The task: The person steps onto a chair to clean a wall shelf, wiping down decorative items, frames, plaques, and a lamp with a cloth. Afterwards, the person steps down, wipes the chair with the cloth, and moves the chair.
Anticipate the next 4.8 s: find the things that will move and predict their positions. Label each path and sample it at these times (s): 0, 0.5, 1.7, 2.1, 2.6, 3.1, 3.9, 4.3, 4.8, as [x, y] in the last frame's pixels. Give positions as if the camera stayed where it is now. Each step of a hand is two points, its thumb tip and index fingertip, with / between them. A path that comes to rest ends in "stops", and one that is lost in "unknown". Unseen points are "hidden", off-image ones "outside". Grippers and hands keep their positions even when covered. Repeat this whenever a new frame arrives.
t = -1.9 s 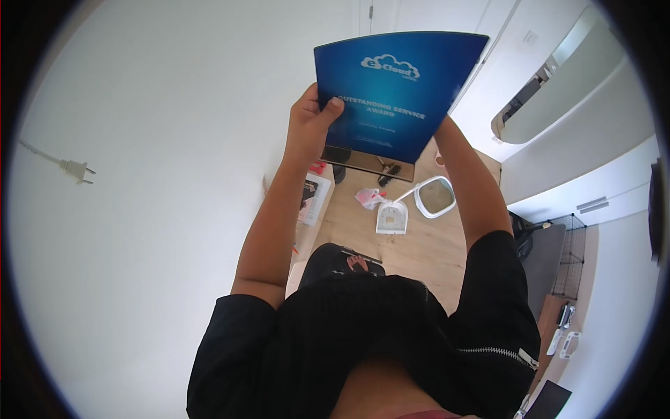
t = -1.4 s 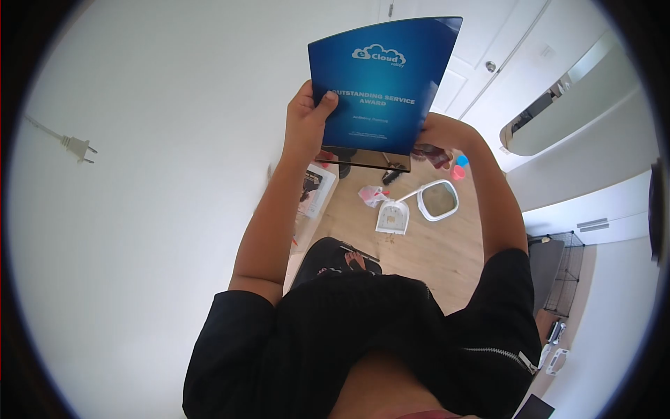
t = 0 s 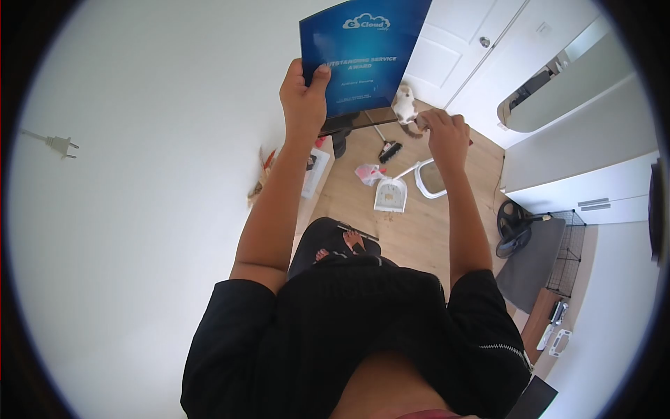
yellow and maroon patterned cloth: [423, 123] [367, 122] outside hidden hidden hidden hidden hidden hidden
right hand: [431, 126]/[422, 114] [379, 135]/[362, 123] unknown

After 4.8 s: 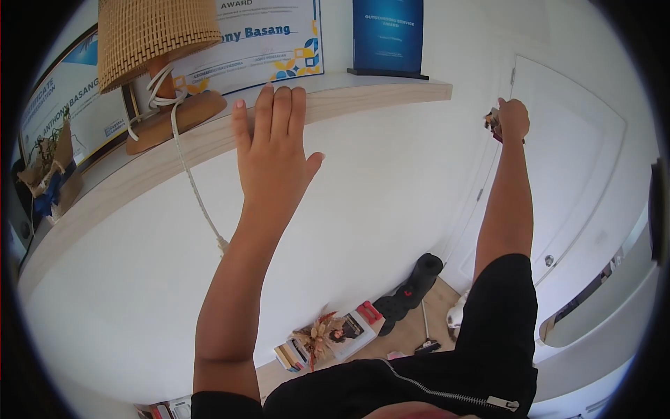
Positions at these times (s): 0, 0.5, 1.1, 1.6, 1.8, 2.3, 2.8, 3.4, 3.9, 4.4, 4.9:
yellow and maroon patterned cloth: [493, 123] [518, 109] [353, 217] [223, 134] [224, 188] [239, 164] [265, 173] [309, 163] [311, 165] [305, 166] [302, 165]
wooden lamp with woven shade and white cord: [160, 65] [160, 65] [160, 65] [160, 65] [160, 65] [165, 92] [190, 77] [237, 48] [241, 50] [239, 53] [233, 50]
left hand: [314, 155]/[300, 95] [311, 151]/[299, 91] [248, 251]/[223, 247] [205, 230]/[185, 222] [219, 226]/[208, 222] [97, 236]/[96, 234] [81, 207]/[83, 215] [162, 110]/[159, 90] [197, 77]/[195, 63] [214, 63]/[221, 61] [196, 106]/[179, 103]
right hand: [495, 94]/[501, 101] [490, 84]/[492, 85] [331, 157]/[337, 153] [175, 68]/[203, 39] [161, 117]/[173, 101] [180, 127]/[181, 97] [214, 130]/[212, 96] [272, 111]/[259, 85] [281, 109]/[267, 84] stops

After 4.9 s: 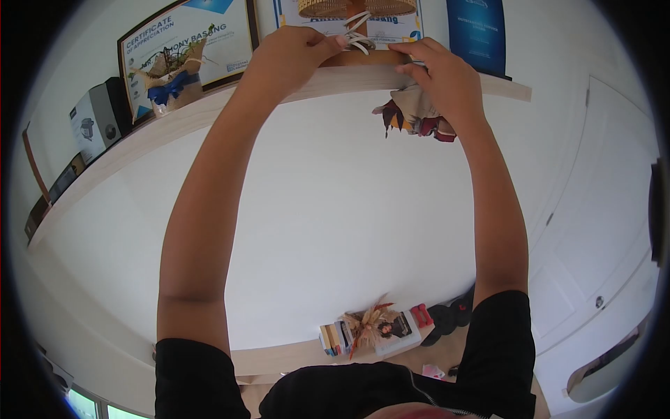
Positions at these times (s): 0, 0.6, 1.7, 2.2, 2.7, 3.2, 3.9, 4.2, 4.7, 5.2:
yellow and maroon patterned cloth: [412, 113] [414, 114] [418, 119] [466, 119] [474, 116] [471, 124] [470, 127] [457, 134] [430, 154] [457, 137]
wooden lamp with woven shade and white cord: [356, 25] [359, 26] [358, 26] [413, 30] [426, 38] [423, 31] [423, 28] [393, 9] stops
wrapped flower pot with blue ribbon: [172, 84] [172, 84] [172, 84] [172, 84] [172, 84] [172, 84] [172, 84] [172, 84] [161, 63] [264, 1]
left hand: [343, 45]/[320, 47] [312, 37]/[306, 35] [341, 35]/[337, 39] [405, 44]/[397, 47] [403, 44]/[406, 39] [430, 55]/[412, 58] [409, 52]/[380, 44] [150, 82]/[103, 78] [172, 75]/[135, 56] [265, 11]/[232, 3]
right hand: [403, 66]/[395, 50] [405, 67]/[399, 50] [402, 69]/[402, 52] [453, 71]/[454, 56] [463, 71]/[465, 56] [460, 69]/[461, 55] [467, 69]/[478, 52] [449, 70]/[456, 57] [417, 88]/[420, 86] [443, 73]/[445, 76]

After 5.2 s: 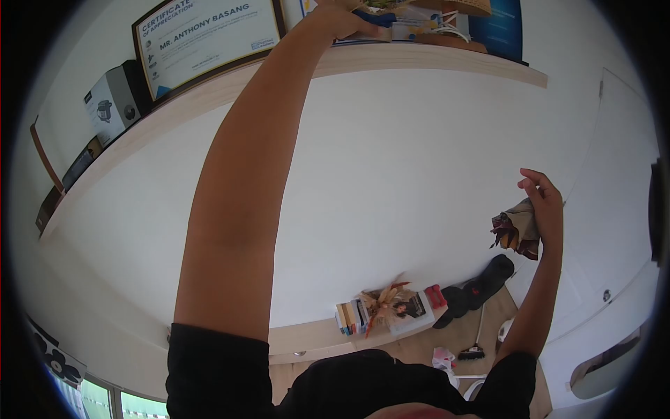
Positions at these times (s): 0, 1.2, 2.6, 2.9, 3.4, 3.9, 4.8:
yellow and maroon patterned cloth: [517, 228] [516, 242] [409, 340] [403, 343] outside [370, 414] [361, 399]
wrapped flower pot with blue ribbon: [368, 19] outside hidden hidden hidden hidden hidden
left hand: [375, 39]/[317, 3] outside [277, 393]/[272, 393] [316, 362]/[310, 355] [307, 375]/[305, 362] [316, 374]/[314, 366] [326, 368]/[321, 363]
right hand: [525, 178]/[523, 171] [517, 192]/[512, 187] [401, 323]/[402, 322] [407, 328]/[401, 328] outside [377, 414]/[378, 413] [356, 397]/[366, 393]

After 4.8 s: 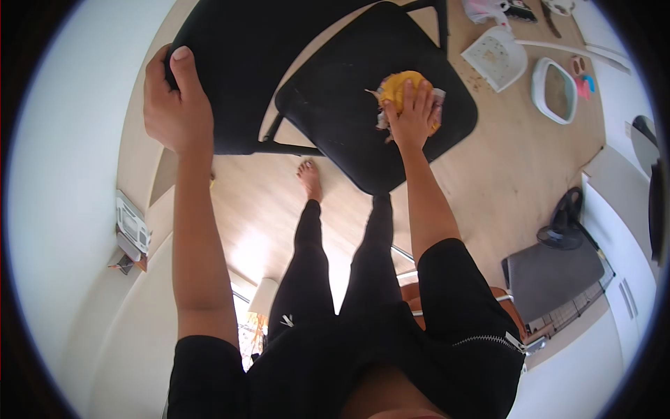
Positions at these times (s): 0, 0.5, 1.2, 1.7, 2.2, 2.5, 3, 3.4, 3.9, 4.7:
yellow and maroon patterned cloth: [406, 101] [375, 42] [457, 97] [370, 52] [484, 136] [413, 50] [308, 85] [460, 92] [381, 157] [605, 115]
left hand: [183, 45]/[173, 49] [184, 47]/[172, 48] [180, 45]/[162, 52] [179, 44]/[164, 49] [184, 42]/[166, 49] [187, 43]/[171, 48] [190, 43]/[173, 49] [197, 42]/[177, 48] [201, 38]/[175, 46] [192, 41]/[175, 45]
right hand: [389, 99]/[409, 80] [381, 62]/[376, 45] [452, 103]/[462, 96] [334, 46]/[333, 33] [479, 111]/[485, 113] [413, 50]/[425, 40] [294, 106]/[286, 98] [451, 103]/[448, 88] [399, 163]/[392, 154] [579, 144]/[584, 141]

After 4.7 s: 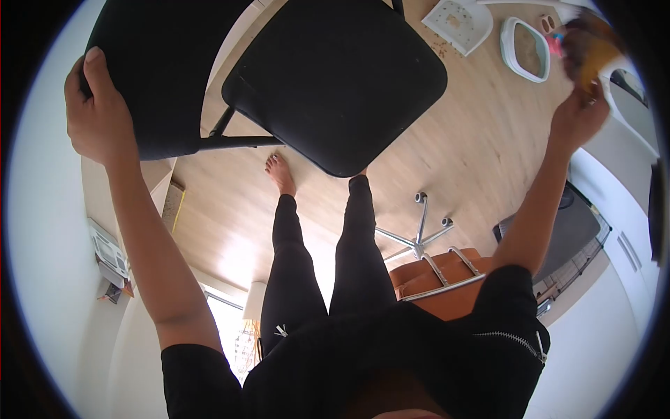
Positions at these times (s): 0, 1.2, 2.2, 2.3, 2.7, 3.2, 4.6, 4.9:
yellow and maroon patterned cloth: [591, 50] [337, 163] [417, 71] [310, 116] [431, 47] [259, 107] outside [429, 55]
right hand: [569, 87]/[574, 83] [348, 171]/[337, 163] [414, 85]/[416, 77] [320, 137]/[313, 129] [434, 54]/[436, 55] [257, 122]/[246, 118] outside [424, 67]/[433, 59]

